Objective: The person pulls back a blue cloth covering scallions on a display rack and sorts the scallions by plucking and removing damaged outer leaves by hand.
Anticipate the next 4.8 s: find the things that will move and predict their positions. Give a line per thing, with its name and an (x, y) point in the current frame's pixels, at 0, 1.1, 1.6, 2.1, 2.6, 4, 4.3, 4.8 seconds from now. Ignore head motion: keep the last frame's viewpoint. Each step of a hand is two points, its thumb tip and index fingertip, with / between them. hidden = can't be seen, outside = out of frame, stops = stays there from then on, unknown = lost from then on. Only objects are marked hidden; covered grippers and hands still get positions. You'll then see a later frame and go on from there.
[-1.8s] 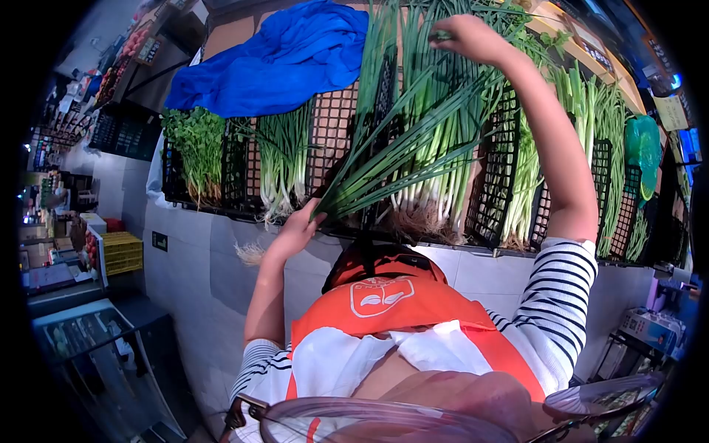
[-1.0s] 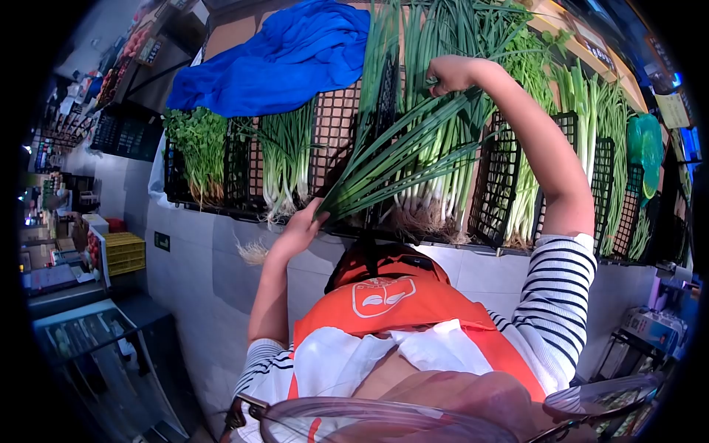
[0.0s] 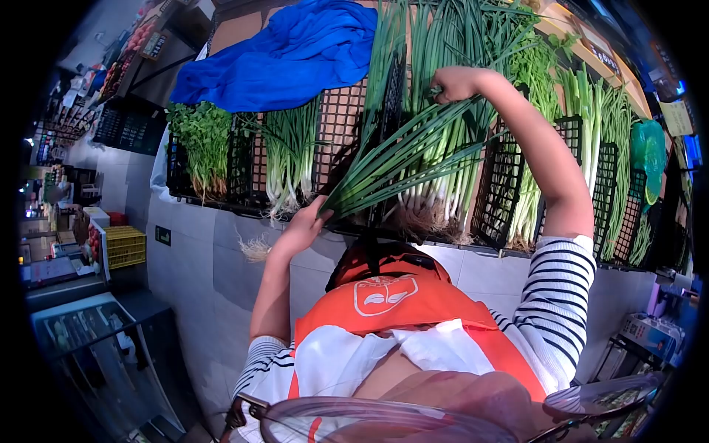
thick bunch of scallions: (374, 177) (375, 175) (378, 171) (365, 174) (360, 182) stops
handful of torn scallion leaves: hidden hidden hidden (595, 82) (538, 50) hidden hidden (581, 78)
left hand: (325, 214)/(328, 200) (328, 214)/(325, 200) (331, 211)/(332, 198) (314, 216)/(320, 206) (309, 223)/(313, 214) stops
right hand: (439, 102)/(434, 91) (397, 56)/(386, 47) (451, 10)/(457, 8) (611, 58)/(606, 61) (528, 55)/(528, 46) (465, 85)/(454, 76) (473, 77)/(472, 73) (590, 52)/(589, 52)

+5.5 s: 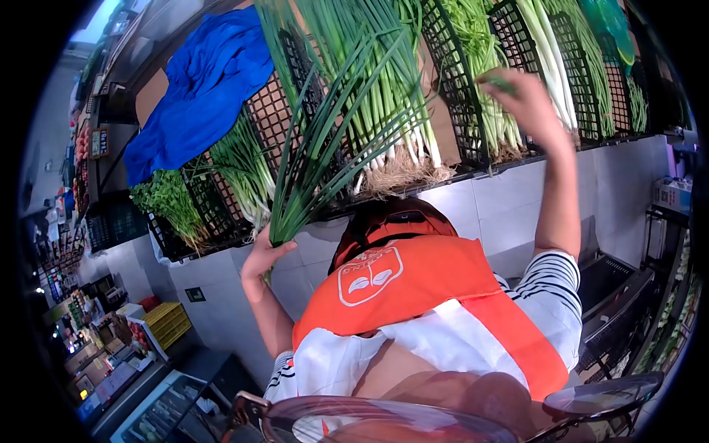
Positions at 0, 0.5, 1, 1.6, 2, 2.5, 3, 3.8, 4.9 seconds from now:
thick bunch of scallions: (308, 177) (305, 174) (310, 171) (309, 177) (312, 177) (314, 179) (325, 169) (319, 177) (311, 178)
handful of torn scallion leaves: (501, 85) (482, 83) (434, 81) (475, 32) (461, 15) (414, 24) outside (417, 31) (515, 26)
right hand: (485, 87)/(479, 82) (439, 105)/(435, 100) (433, 87)/(432, 80) (467, 35)/(467, 33) (449, 11)/(444, 14) outside/(383, 3) outside (405, 47)/(385, 37) (501, 11)/(501, 4)

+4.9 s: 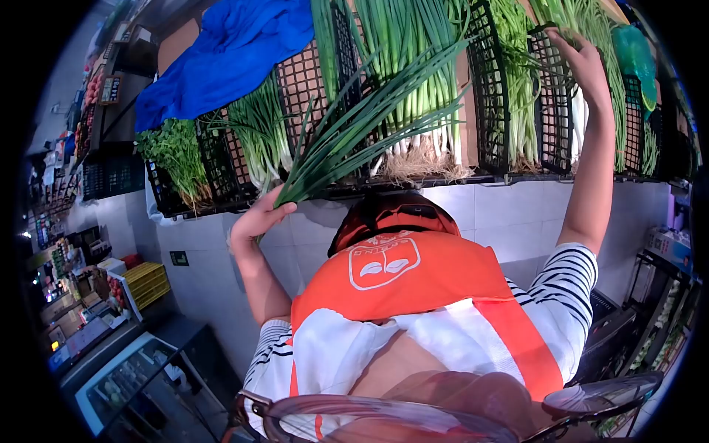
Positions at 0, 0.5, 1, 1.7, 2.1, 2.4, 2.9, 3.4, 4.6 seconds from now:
thick bunch of scallions: (335, 150) (327, 149) (188, 33) (326, 80) (327, 84) (326, 75) (326, 67) (325, 76) hidden
handful of torn scallion leaves: (559, 50) (586, 85) (613, 134) (560, 156) (538, 152) (535, 153) (547, 153) (467, 101) (439, 140)
left hand: (296, 207)/(299, 186) (292, 214)/(294, 186) (172, 0)/outside (324, 74)/(319, 63) (337, 117)/(314, 107) (343, 110)/(327, 107) (335, 117)/(327, 111) (318, 105)/(304, 87) (321, 24)/(357, 15)
right hand: (551, 33)/(550, 27) (609, 62)/(596, 55) (650, 125)/(630, 116) (601, 125)/(578, 125) (582, 123)/(560, 122) (568, 114)/(555, 114) (590, 119)/(582, 113) (450, 110)/(470, 100) (423, 153)/(423, 127)

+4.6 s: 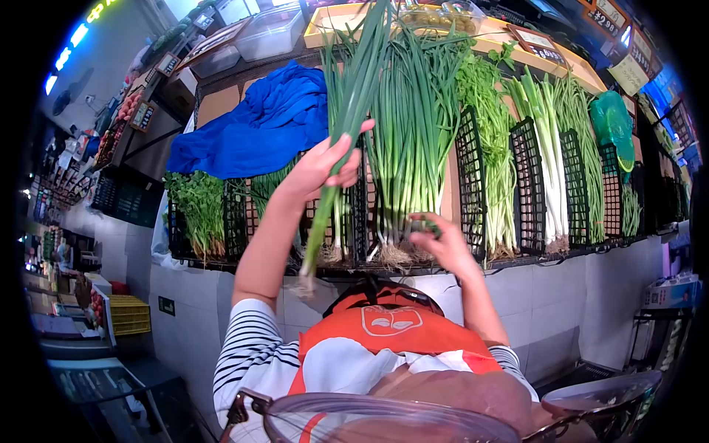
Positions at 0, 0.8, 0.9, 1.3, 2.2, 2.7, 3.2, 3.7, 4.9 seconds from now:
small bunch of scallions: (350, 127) (367, 225) (367, 226) (367, 231) (374, 241) (371, 242) (365, 240) (356, 238) (335, 227)
handful of torn scallion leaves: (423, 228) (515, 225) (516, 217) (474, 201) (463, 211) (482, 193) (477, 183) (504, 151) (545, 190)
left hand: (347, 134)/(371, 128) (323, 255)/(331, 237) (323, 255)/(331, 236) (322, 258)/(332, 242) (325, 266)/(336, 245) (322, 264)/(336, 244) (320, 268)/(331, 247) (313, 265)/(319, 246) (293, 257)/(306, 259)
right hand: (409, 238)/(411, 218) (502, 216)/(500, 213) (502, 214)/(502, 210) (458, 217)/(442, 201) (454, 213)/(456, 214) (473, 198)/(462, 190) (461, 185)/(464, 182) (493, 148)/(489, 149) (546, 158)/(545, 171)

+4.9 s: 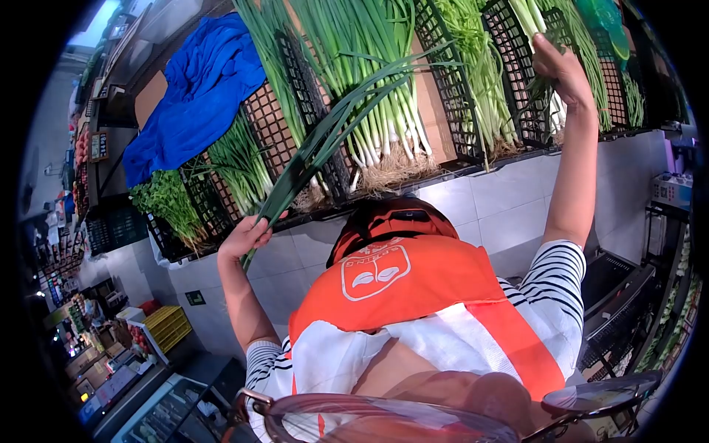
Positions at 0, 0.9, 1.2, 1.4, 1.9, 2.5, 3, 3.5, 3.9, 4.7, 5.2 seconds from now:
small bunch of scallions: (301, 168) (286, 174) (287, 172) (285, 171) (283, 176) (197, 72) (277, 81) (283, 97) hidden hidden hidden
handful of torn scallion leaves: (545, 75) (460, 88) (458, 87) (452, 84) (466, 53) (517, 109) (507, 128) (495, 127) (486, 139) (418, 98) (379, 120)
left hand: (267, 220)/(283, 215) (263, 215)/(279, 212) (261, 214)/(279, 212) (262, 215)/(279, 212) (257, 234)/(272, 226) (183, 56)/(205, 46) (279, 76)/(263, 68) (300, 127)/(266, 106) (308, 140)/(278, 118) (328, 146)/(328, 131) (345, 19)/(355, 14)
right hand: (537, 36)/(540, 52) (419, 88)/(401, 76) (409, 95)/(399, 87) (409, 104)/(401, 93) (458, 51)/(456, 43) (521, 76)/(520, 86) (508, 100)/(504, 105) (504, 95)/(498, 101) (496, 89)/(491, 104) (405, 102)/(418, 96) (348, 128)/(357, 122)

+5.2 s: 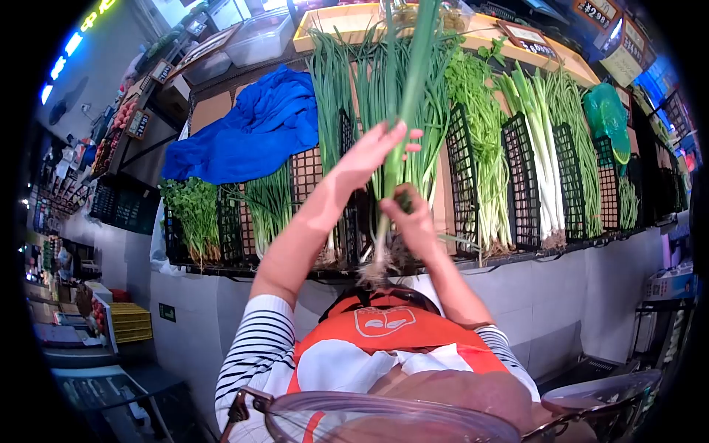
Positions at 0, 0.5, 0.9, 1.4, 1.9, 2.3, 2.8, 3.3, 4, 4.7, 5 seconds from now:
long scallion: (408, 116) (337, 142) (366, 206) (373, 220) (380, 221) (377, 221) (372, 222) (238, 135) (332, 178) hidden hidden
long scallion: hidden hidden hidden hidden hidden hidden hidden hidden hidden (430, 171) (399, 142)
handful of torn scallion leaves: (405, 204) (471, 229) (491, 223) (503, 224) (488, 220) (487, 218) (504, 199) (498, 225) (456, 242) (439, 205) (386, 226)
left hand: (405, 123)/(409, 118) (325, 170)/(338, 173) (323, 241)/(333, 242) (325, 253)/(336, 250) (326, 254)/(338, 253) (324, 256)/(334, 254) (323, 259)/(333, 257) (238, 105)/(259, 100) (333, 188)/(311, 167) (380, 176)/(382, 164) (404, 100)/(419, 105)
right hand: (382, 203)/(389, 201) (464, 211)/(460, 211) (489, 200)/(484, 199) (501, 201)/(498, 197) (474, 185)/(474, 174) (469, 188)/(466, 182) (510, 168)/(503, 173) (540, 179)/(526, 201) (454, 210)/(455, 224) (417, 205)/(417, 201) (371, 228)/(380, 214)

